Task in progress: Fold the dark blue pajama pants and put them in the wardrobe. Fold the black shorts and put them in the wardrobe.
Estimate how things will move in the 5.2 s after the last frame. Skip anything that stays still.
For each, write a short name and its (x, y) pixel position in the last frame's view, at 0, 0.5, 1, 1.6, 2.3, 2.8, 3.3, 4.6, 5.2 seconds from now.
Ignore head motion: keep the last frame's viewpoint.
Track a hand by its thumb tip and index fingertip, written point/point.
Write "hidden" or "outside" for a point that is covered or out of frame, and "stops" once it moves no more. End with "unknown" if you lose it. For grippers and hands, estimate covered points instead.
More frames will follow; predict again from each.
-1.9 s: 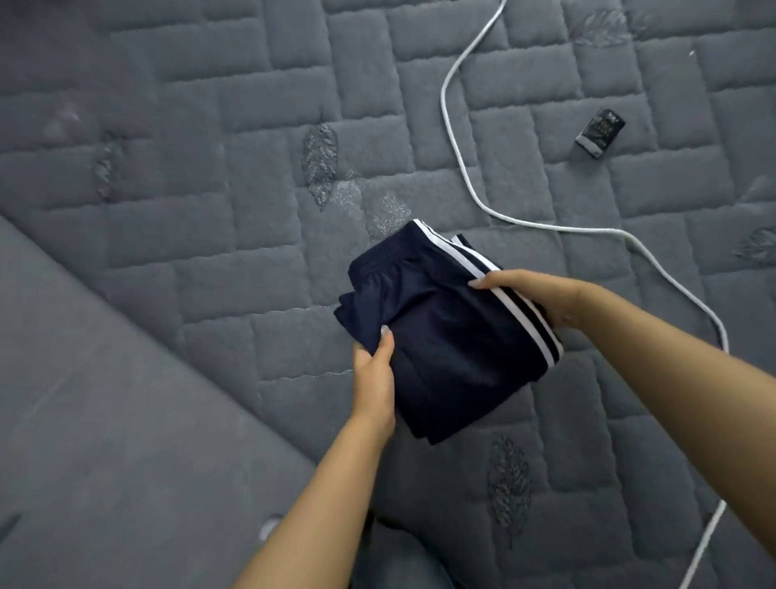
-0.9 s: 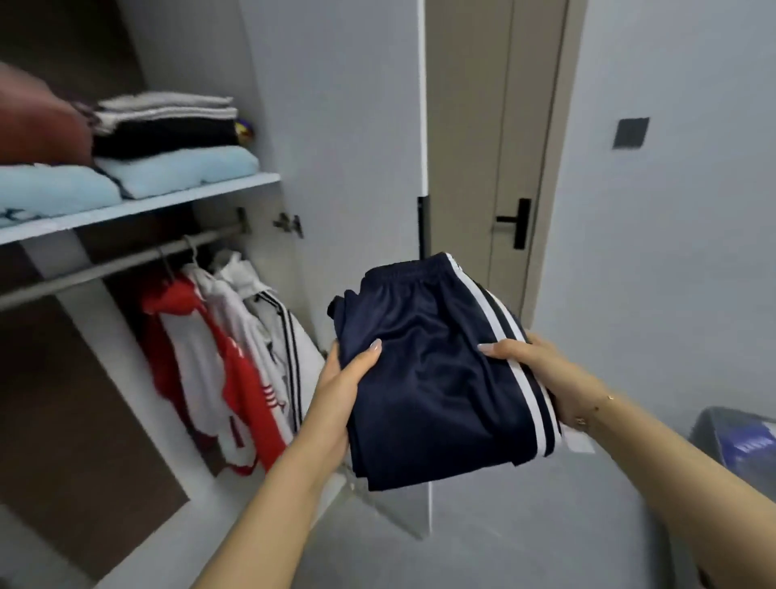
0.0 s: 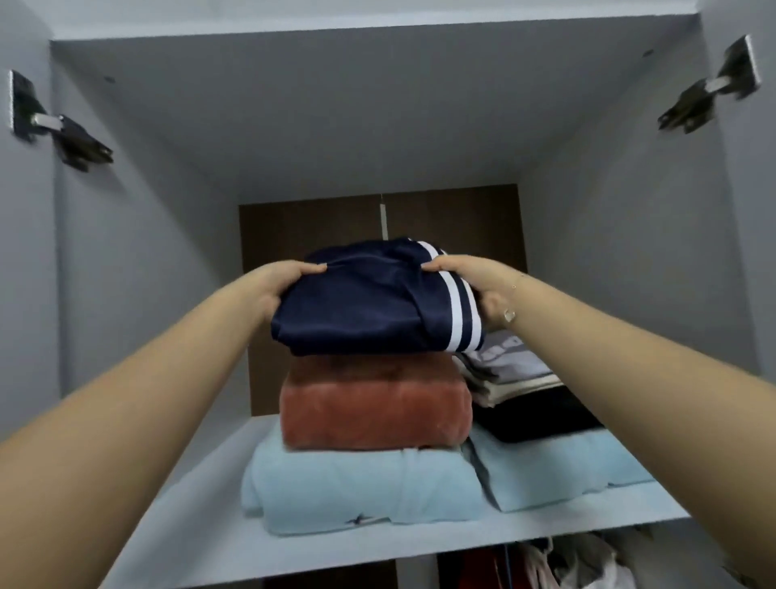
dark blue pajama pants with white stripes: (378, 301) (374, 339) (369, 337) (389, 340) (391, 344) (365, 337) (365, 337) hidden hidden
left hand: (332, 271)/(335, 287) (327, 320)/(329, 340) (316, 346)/(320, 343) (394, 320)/(390, 313) (390, 333)/(392, 319) (447, 346)/(441, 309) outside unknown
right hand: (417, 275)/(412, 286) (409, 310)/(400, 324) (424, 321)/(426, 330) (423, 357)/(443, 355) (461, 334)/(476, 356) (526, 405)/(508, 339) outside unknown

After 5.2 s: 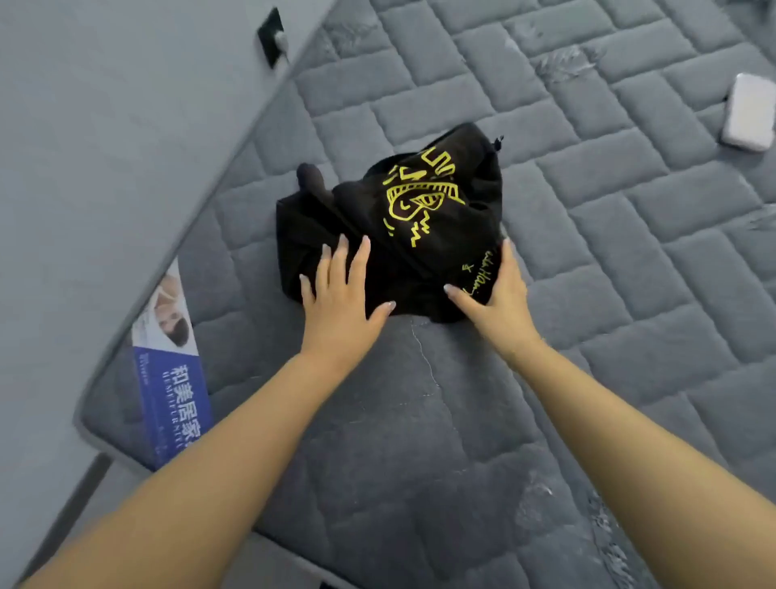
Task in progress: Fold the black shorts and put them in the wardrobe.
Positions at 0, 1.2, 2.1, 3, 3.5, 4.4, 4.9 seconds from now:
black shorts with yellow print: (394, 231) (569, 499) (512, 539) outside hidden (703, 440) (727, 447)
left hand: (393, 301)/(362, 239) (550, 422)/(533, 378) (574, 457)/(563, 449) outside unknown
right hand: (446, 287)/(499, 241) (644, 545)/(664, 538) (600, 579)/(609, 531) unknown

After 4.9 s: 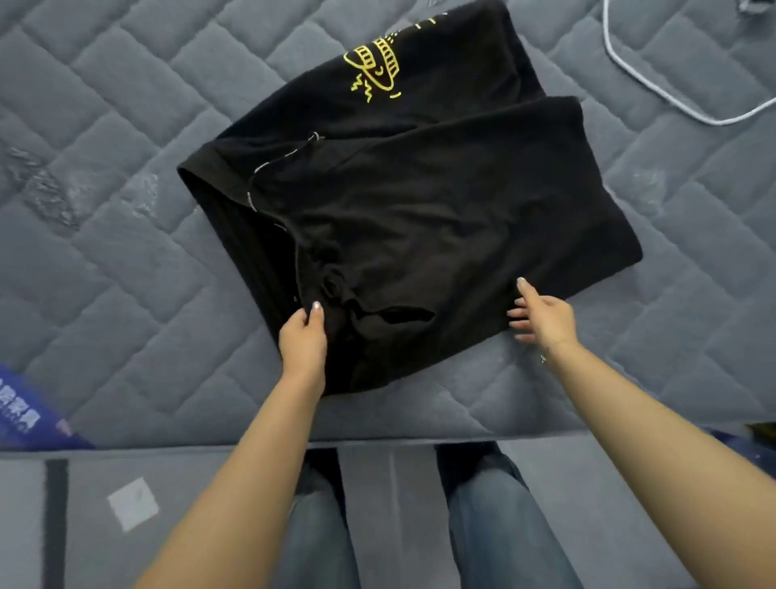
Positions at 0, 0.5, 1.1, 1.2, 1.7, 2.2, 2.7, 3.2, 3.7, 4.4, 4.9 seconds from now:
black shorts with yellow print: (412, 206) (433, 252) (446, 279) (446, 276) (446, 271) (435, 256) (417, 255) (421, 260) (422, 254) (472, 314) (477, 324)
left hand: (317, 303)/(331, 320) (314, 430)/(325, 446) (348, 444)/(351, 446) (344, 448)/(347, 451) (366, 421)/(317, 430) (413, 297)/(386, 269) (291, 160)/(283, 150) (275, 178)/(260, 178) (275, 162)/(263, 167) (377, 449)/(387, 426) (442, 414)/(446, 401)
right hand: (517, 280)/(510, 305) (579, 300)/(577, 322) (634, 281)/(623, 288) (660, 299)/(649, 306) (621, 331)/(643, 297) (527, 241)/(532, 201) (427, 99)/(411, 96) (521, 116)/(507, 102) (455, 70)/(463, 70) (652, 270)/(637, 278) (640, 341)/(627, 328)

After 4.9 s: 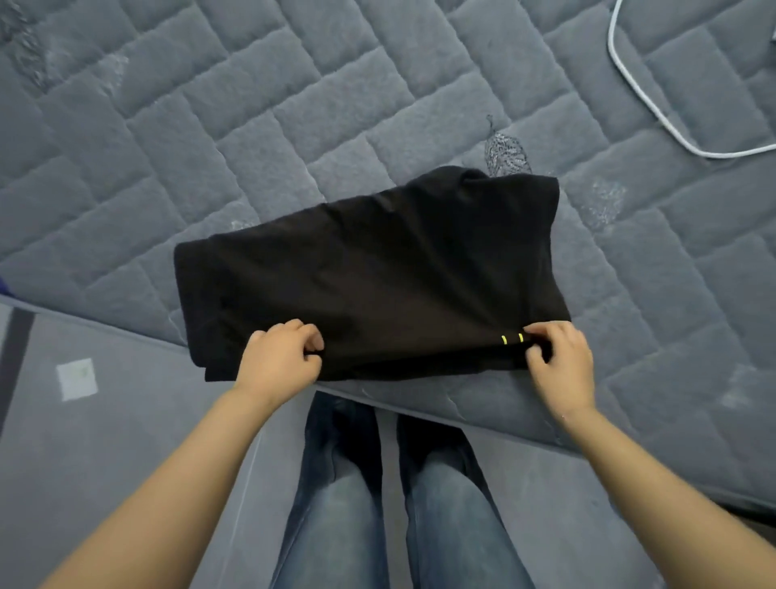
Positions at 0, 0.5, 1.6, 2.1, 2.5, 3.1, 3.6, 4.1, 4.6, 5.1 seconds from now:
black shorts with yellow print: (376, 282) (399, 279) (423, 290) (432, 295) (439, 295) (453, 316) (437, 316) (282, 300) (225, 298) (273, 295)
left hand: (310, 353)/(320, 343) (423, 342)/(427, 336) (435, 206)/(425, 190) (508, 235)/(493, 223) (492, 211)/(475, 180) (503, 253)/(515, 244) (540, 271)/(551, 248) (180, 225)/(216, 240) (180, 269)/(199, 256) (261, 292)/(251, 254)
right hand: (535, 349)/(527, 333) (543, 324)/(528, 342) (536, 338)/(528, 341) (564, 327)/(544, 323) (553, 329)/(542, 324) (551, 335)/(544, 328) (555, 347)/(560, 335) (225, 347)/(226, 327) (282, 306)/(278, 273) (295, 292)/(296, 250)

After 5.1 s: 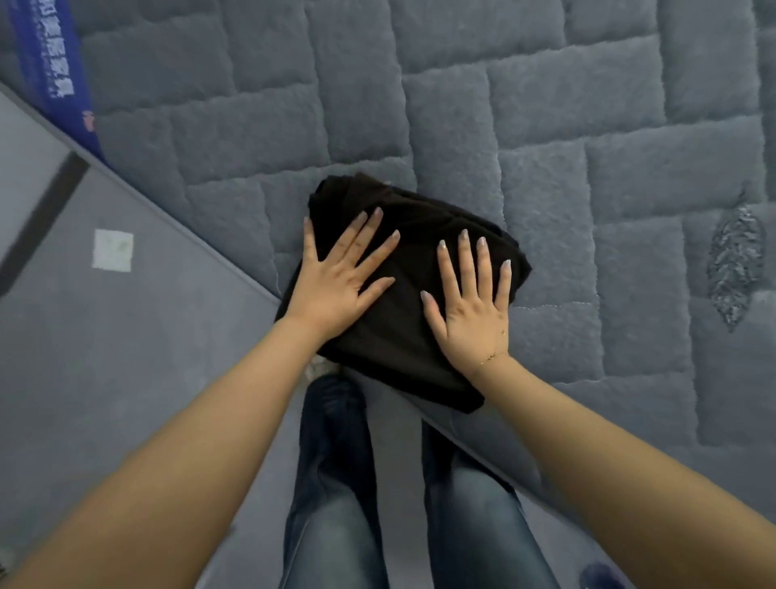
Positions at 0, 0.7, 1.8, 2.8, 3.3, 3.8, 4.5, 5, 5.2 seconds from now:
black shorts with yellow print: (406, 291) (400, 310) hidden hidden hidden hidden hidden hidden hidden
left hand: (388, 279)/(393, 231) (383, 338)/(383, 337) unknown
right hand: (425, 294)/(444, 247) (404, 275)/(407, 254) unknown

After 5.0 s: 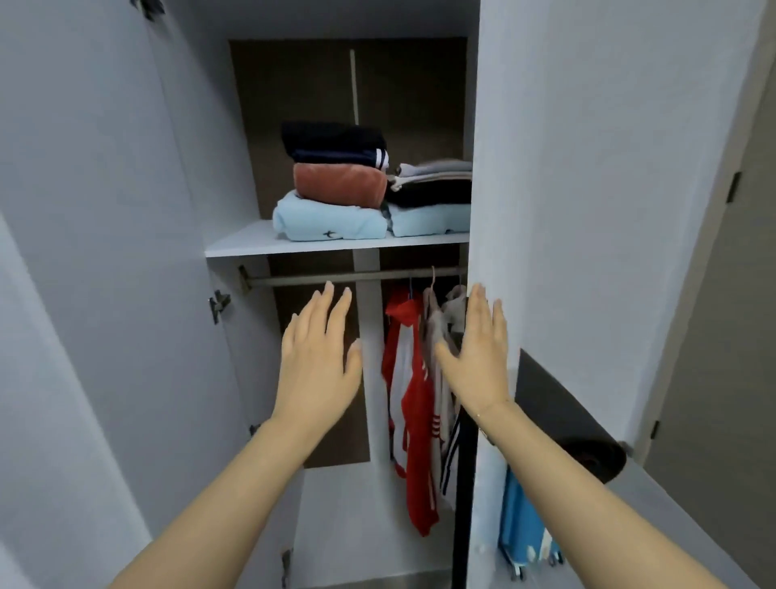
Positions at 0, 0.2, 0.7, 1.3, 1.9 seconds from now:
white wardrobe door with black handle: (497, 279) (448, 281) (426, 276) (432, 260) (436, 238)
plain white wardrobe door: (121, 316) (121, 316) (110, 313) (266, 265) (274, 252)
left hand: (354, 337)/(343, 288) (213, 345)/(188, 293) (133, 368)/(44, 330) (335, 324)/(325, 263) (360, 295)/(349, 242)
right hand: (441, 330)/(478, 281) (335, 351)/(342, 295) (280, 355)/(280, 306) (380, 297)/(388, 255) (371, 298)/(382, 251)

